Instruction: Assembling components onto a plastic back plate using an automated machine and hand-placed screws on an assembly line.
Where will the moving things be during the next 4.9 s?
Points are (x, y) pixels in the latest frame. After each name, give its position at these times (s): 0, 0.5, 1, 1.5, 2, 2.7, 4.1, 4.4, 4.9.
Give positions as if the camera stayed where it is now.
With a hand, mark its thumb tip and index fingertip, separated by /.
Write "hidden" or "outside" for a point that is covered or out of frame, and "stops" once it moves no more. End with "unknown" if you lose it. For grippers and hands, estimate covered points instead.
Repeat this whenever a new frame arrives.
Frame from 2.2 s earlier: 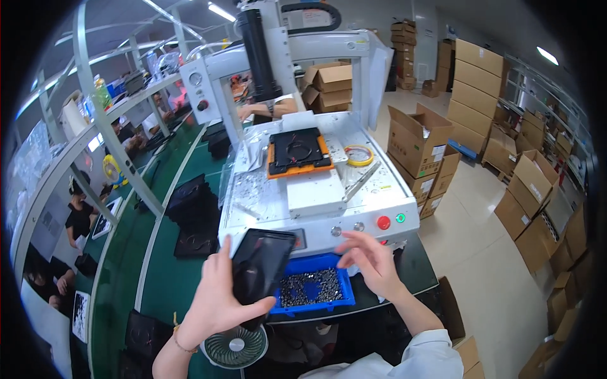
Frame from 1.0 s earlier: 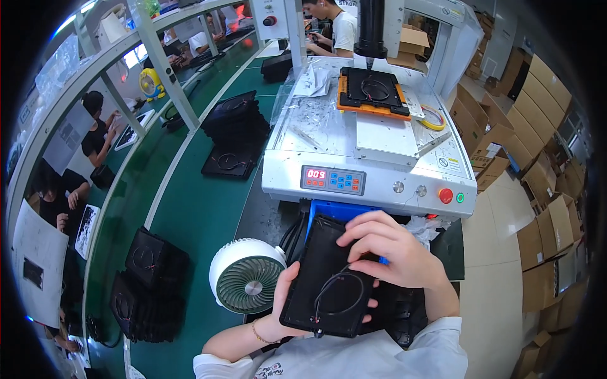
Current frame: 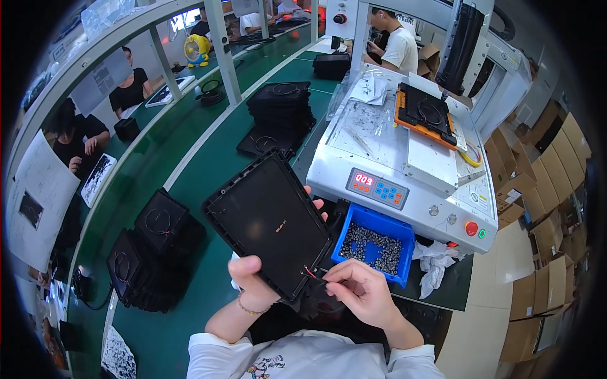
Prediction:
black plastic back plate with cable: (271, 226) (281, 233) (285, 234) (290, 240) (288, 240) (126, 319) outside hidden hidden
black plastic back plate with cable: (267, 142) (267, 142) (267, 142) (267, 142) (267, 142) (267, 142) (266, 146) (266, 143) (253, 152)
left hand: (257, 256)/(290, 181) (266, 269)/(304, 192) (268, 268)/(304, 193) (272, 278)/(310, 198) (272, 280)/(308, 197) (100, 342)/(103, 319) (258, 144)/(265, 155) (266, 140)/(268, 143) (242, 161)/(246, 156)
right hand: (328, 288)/(328, 284) (328, 284)/(331, 290) (328, 286)/(325, 283) (327, 287)/(327, 281) (331, 288)/(328, 280) (420, 229)/(414, 230) (379, 264)/(379, 259) (378, 263)/(380, 257) (383, 252)/(386, 248)

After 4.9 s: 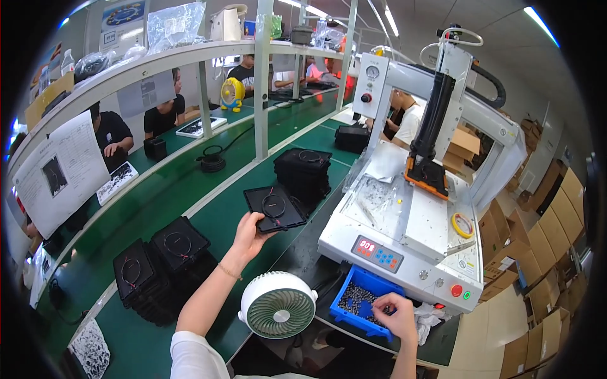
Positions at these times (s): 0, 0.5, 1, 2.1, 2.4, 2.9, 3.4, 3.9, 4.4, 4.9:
black plastic back plate with cable: (428, 174) (428, 174) (428, 174) (428, 174) (428, 174) (428, 174) (424, 203) (426, 197) (354, 179) (346, 213)
black plastic back plate with cable: (275, 208) (318, 242) (335, 269) (339, 273) (338, 274) (333, 274) (477, 266) (488, 261) (418, 202) (420, 204)
small metal screw: (387, 310) (380, 302) (350, 319) (347, 320) (349, 319) hidden hidden hidden hidden hidden
left hand: (263, 213)/(266, 209) (304, 262)/(298, 233) (333, 294)/(325, 261) (336, 297)/(331, 265) (336, 296)/(329, 265) (351, 306)/(350, 279) (424, 195)/(399, 189) (445, 213)/(411, 171) (381, 202)/(338, 159) (356, 237)/(323, 180)
right hand: (375, 309)/(377, 306) (380, 304)/(380, 296) (351, 322)/(355, 314) (346, 325)/(353, 316) (345, 324)/(355, 310) (335, 326)/(366, 254) (461, 301)/(500, 252) (474, 278)/(507, 247) (400, 203)/(440, 187) (397, 197)/(429, 184)

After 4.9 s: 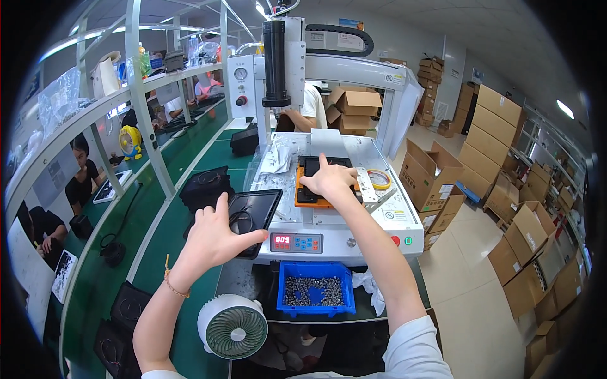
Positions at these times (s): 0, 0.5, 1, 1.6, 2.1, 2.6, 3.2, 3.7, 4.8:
black plastic back plate with cable: (245, 220) (260, 241) (294, 257) (321, 305) (315, 326) (298, 305) (235, 295) (240, 301) (249, 302)
black plastic back plate with cable: (324, 177) (318, 165) stops
left hand: (265, 236)/(219, 197) (270, 266)/(230, 212) (301, 291)/(263, 229) (293, 304)/(280, 267) (287, 303)/(335, 306) (272, 306)/(318, 297) (231, 319)/(246, 263) (229, 322)/(249, 267) (238, 321)/(261, 272)
right hand: (299, 181)/(328, 155) (412, 233)/(416, 219) (405, 253)/(412, 235) (370, 268)/(345, 261) (345, 297)/(333, 281) (363, 335)/(368, 328) (302, 340)/(296, 332) (290, 335)/(294, 337) (292, 326)/(287, 325)

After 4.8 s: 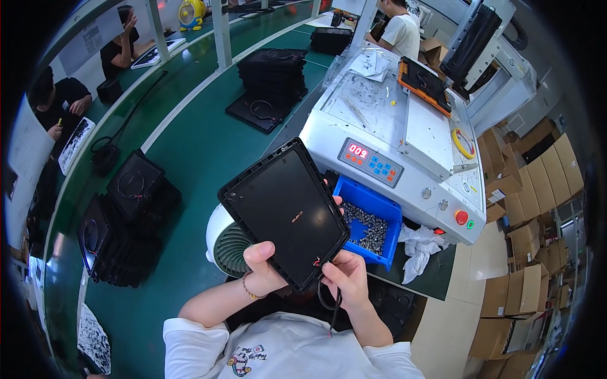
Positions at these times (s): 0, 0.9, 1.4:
black plastic back plate with cable: (285, 214) (119, 339) (134, 358)
left hand: (273, 245)/(320, 183) (103, 362)/(106, 337) (90, 351)/(92, 334)
right hand: (322, 263)/(317, 259) (401, 209)/(394, 208) (370, 243)/(366, 229)

